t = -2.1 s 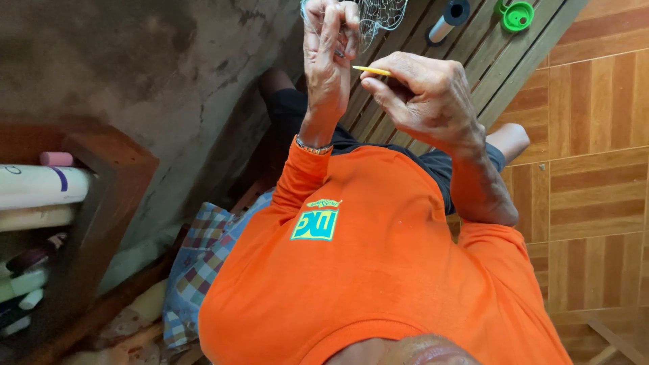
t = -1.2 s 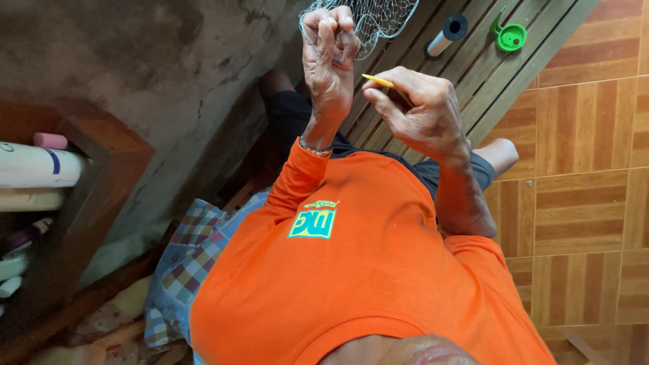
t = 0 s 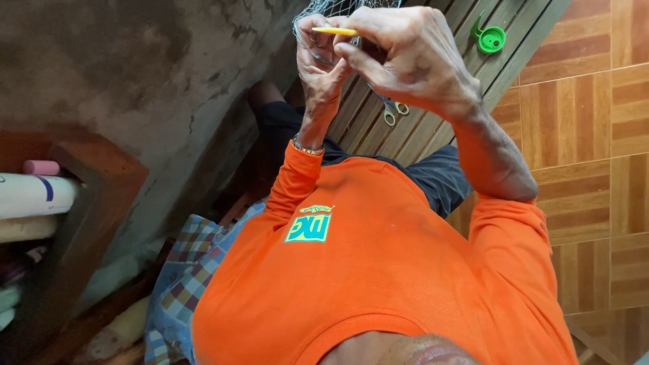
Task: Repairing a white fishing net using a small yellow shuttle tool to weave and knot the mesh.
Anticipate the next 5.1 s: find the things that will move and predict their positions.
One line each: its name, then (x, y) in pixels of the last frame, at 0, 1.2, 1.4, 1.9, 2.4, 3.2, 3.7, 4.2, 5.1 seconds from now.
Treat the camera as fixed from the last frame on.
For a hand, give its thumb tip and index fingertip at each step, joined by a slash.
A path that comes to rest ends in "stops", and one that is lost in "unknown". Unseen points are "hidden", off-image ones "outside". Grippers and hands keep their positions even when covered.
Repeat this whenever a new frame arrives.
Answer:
yellow netting shuttle: (348, 32) (364, 38) (359, 26) (350, 28) (355, 28) (335, 45) (424, 67) (387, 75) (401, 80)
white fishing net: (340, 8) (343, 22) (340, 20) (335, 16) (341, 14) (338, 10) (353, 30) stops
left hand: (354, 60)/(326, 28) (316, 36)/(301, 31) (316, 38)/(302, 32) (320, 40)/(306, 35) (323, 41)/(312, 32) (342, 51)/(327, 38) (324, 46)/(313, 41) (322, 47)/(310, 41) (312, 42)/(315, 40)
right hand: (346, 52)/(333, 27) (373, 37)/(378, 29) (368, 25)/(370, 16) (359, 33)/(355, 24) (363, 31)/(355, 22) (336, 46)/(332, 33) (450, 61)/(443, 47) (366, 79)/(359, 71) (373, 83)/(370, 83)

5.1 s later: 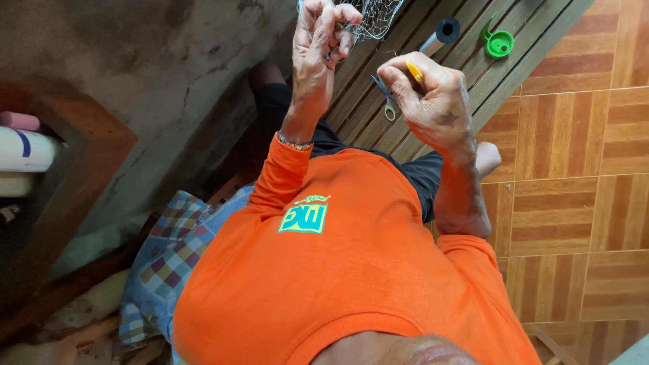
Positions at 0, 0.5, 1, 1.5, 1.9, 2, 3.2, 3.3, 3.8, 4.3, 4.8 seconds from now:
yellow netting shuttle: (416, 74) (442, 91) (451, 91) (408, 78) (412, 88) (411, 89) (432, 99) (436, 96) (436, 96) (425, 107) (408, 113)
white fishing net: (372, 16) (375, 14) (371, 12) (368, 15) (373, 21) (373, 22) (368, 29) (368, 34) (367, 31) (357, 37) (361, 41)
left hand: (327, 18)/(331, 17) (323, 18)/(327, 22) (322, 19)/(324, 25) (325, 24)/(331, 17) (324, 26)/(332, 20) (324, 27)/(333, 20) (324, 29)/(336, 23) (328, 30)/(346, 24) (336, 34)/(343, 22) (335, 34)/(348, 25) (357, 53)/(348, 54)
right hand: (386, 73)/(383, 72) (415, 74)/(403, 86) (424, 72)/(407, 57) (384, 73)/(386, 51) (382, 79)/(382, 80) (381, 81)/(382, 83) (394, 89)/(392, 94) (397, 85)/(394, 89) (398, 83)/(396, 86) (389, 94)/(385, 94) (375, 98)/(370, 94)

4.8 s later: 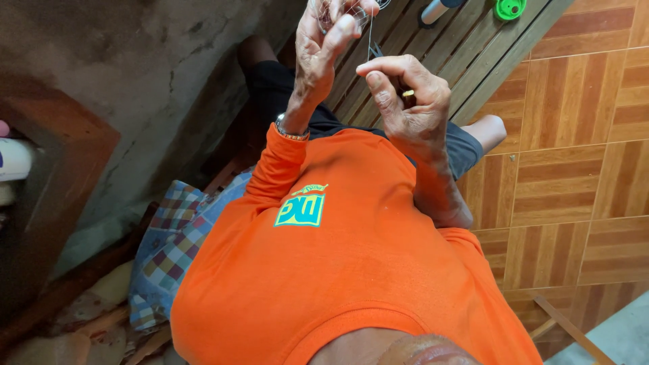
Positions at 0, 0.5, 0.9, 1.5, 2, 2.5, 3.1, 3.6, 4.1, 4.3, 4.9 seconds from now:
yellow netting shuttle: (408, 94) (393, 87) (367, 112) (348, 148) (457, 92) (421, 51) (374, 17) (377, 18) (372, 23) (371, 26) (377, 17)
white fishing net: (353, 10) (345, 10) (333, 13) (340, 10) (349, 6) (343, 5) outside outside outside outside outside
left hand: (349, 25)/(339, 26) (338, 15)/(330, 29) (355, 18)/(326, 20) (363, 24)/(327, 18) (311, 5)/outside (309, 3)/outside (315, 10)/(316, 15) (331, 13)/(322, 21) (324, 9)/(325, 16) (317, 4)/(325, 16) (356, 25)/(343, 29)
right hand: (370, 78)/(365, 74) (360, 70)/(356, 44) (335, 96)/(319, 83) (312, 128)/(298, 115) (444, 76)/(415, 72) (435, 52)/(414, 21) (388, 23)/(386, 13) (391, 24)/(390, 16) (384, 25)/(387, 18) (382, 27)/(385, 19) (365, 20)/(372, 2)

